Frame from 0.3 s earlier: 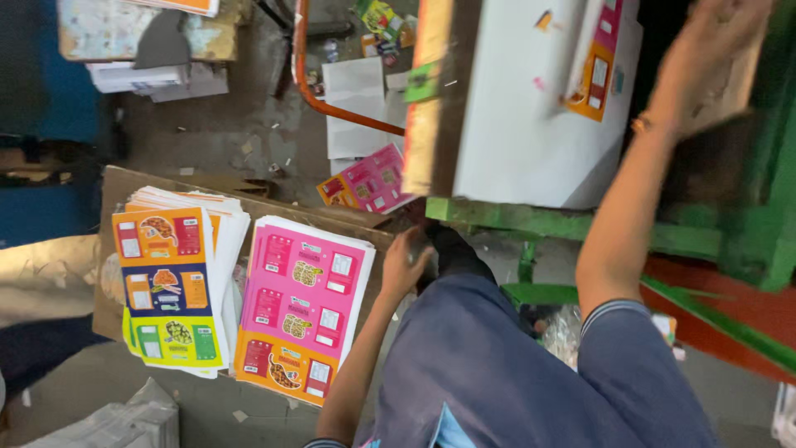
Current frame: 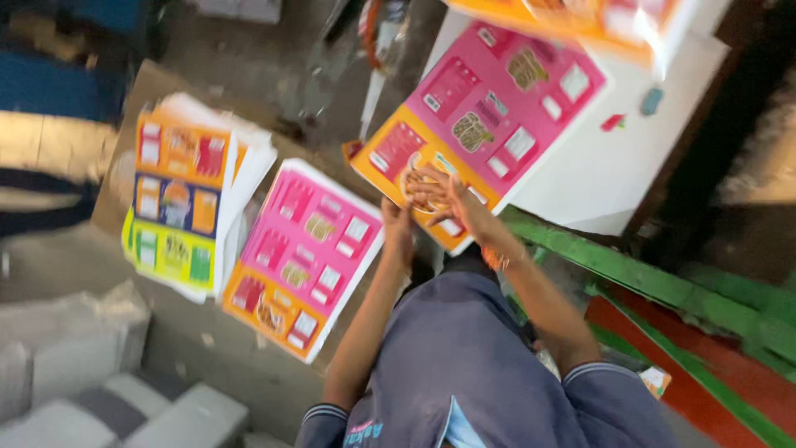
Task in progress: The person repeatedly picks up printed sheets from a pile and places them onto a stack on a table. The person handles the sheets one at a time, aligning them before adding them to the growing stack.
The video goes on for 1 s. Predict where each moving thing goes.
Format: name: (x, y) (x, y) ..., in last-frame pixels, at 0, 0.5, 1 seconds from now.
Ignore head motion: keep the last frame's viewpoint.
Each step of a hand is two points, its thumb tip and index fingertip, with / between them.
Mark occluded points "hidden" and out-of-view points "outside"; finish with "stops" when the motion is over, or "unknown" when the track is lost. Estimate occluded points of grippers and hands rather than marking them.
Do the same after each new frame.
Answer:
pink and orange printed sheet: (483, 121) (306, 279) (287, 262)
left hand: (414, 195)/(407, 183) (252, 329)/(239, 328) (259, 320)/(236, 337)
right hand: (461, 173)/(439, 164) (381, 220)/(407, 186) (370, 239)/(348, 191)

